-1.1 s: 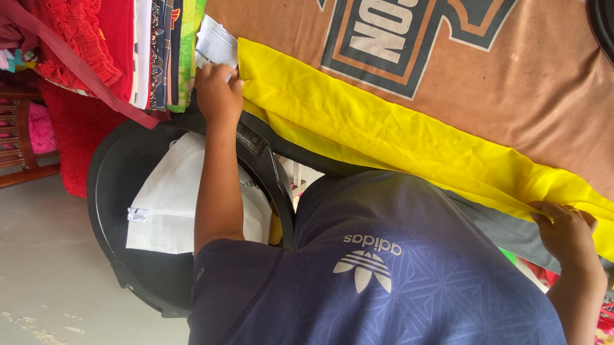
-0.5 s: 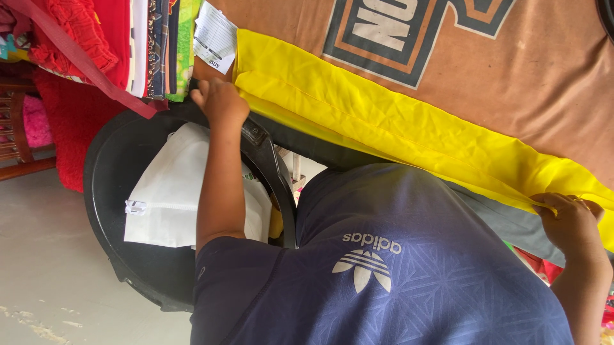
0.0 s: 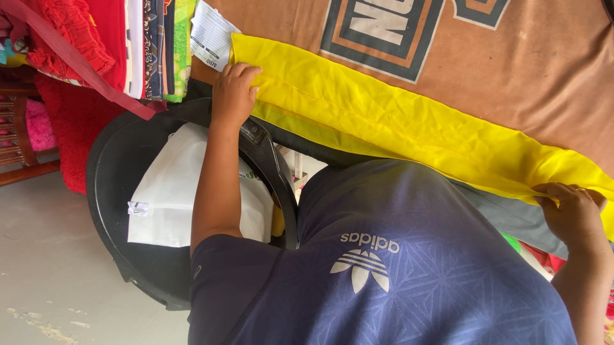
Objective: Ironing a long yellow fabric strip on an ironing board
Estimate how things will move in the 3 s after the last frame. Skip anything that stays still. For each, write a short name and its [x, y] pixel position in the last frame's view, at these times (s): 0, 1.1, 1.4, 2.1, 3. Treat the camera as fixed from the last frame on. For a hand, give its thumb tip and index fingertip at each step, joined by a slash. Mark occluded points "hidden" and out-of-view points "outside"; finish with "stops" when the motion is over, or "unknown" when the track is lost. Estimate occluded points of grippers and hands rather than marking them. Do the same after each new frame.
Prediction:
left hand: [254, 89]/[260, 71] [294, 144]/[298, 121] [283, 134]/[292, 127] [285, 130]/[283, 113] [252, 48]/[250, 45]
right hand: [541, 197]/[534, 189] [550, 195]/[541, 186] [562, 197]/[554, 188] [549, 190]/[549, 185] [557, 165]/[557, 160]

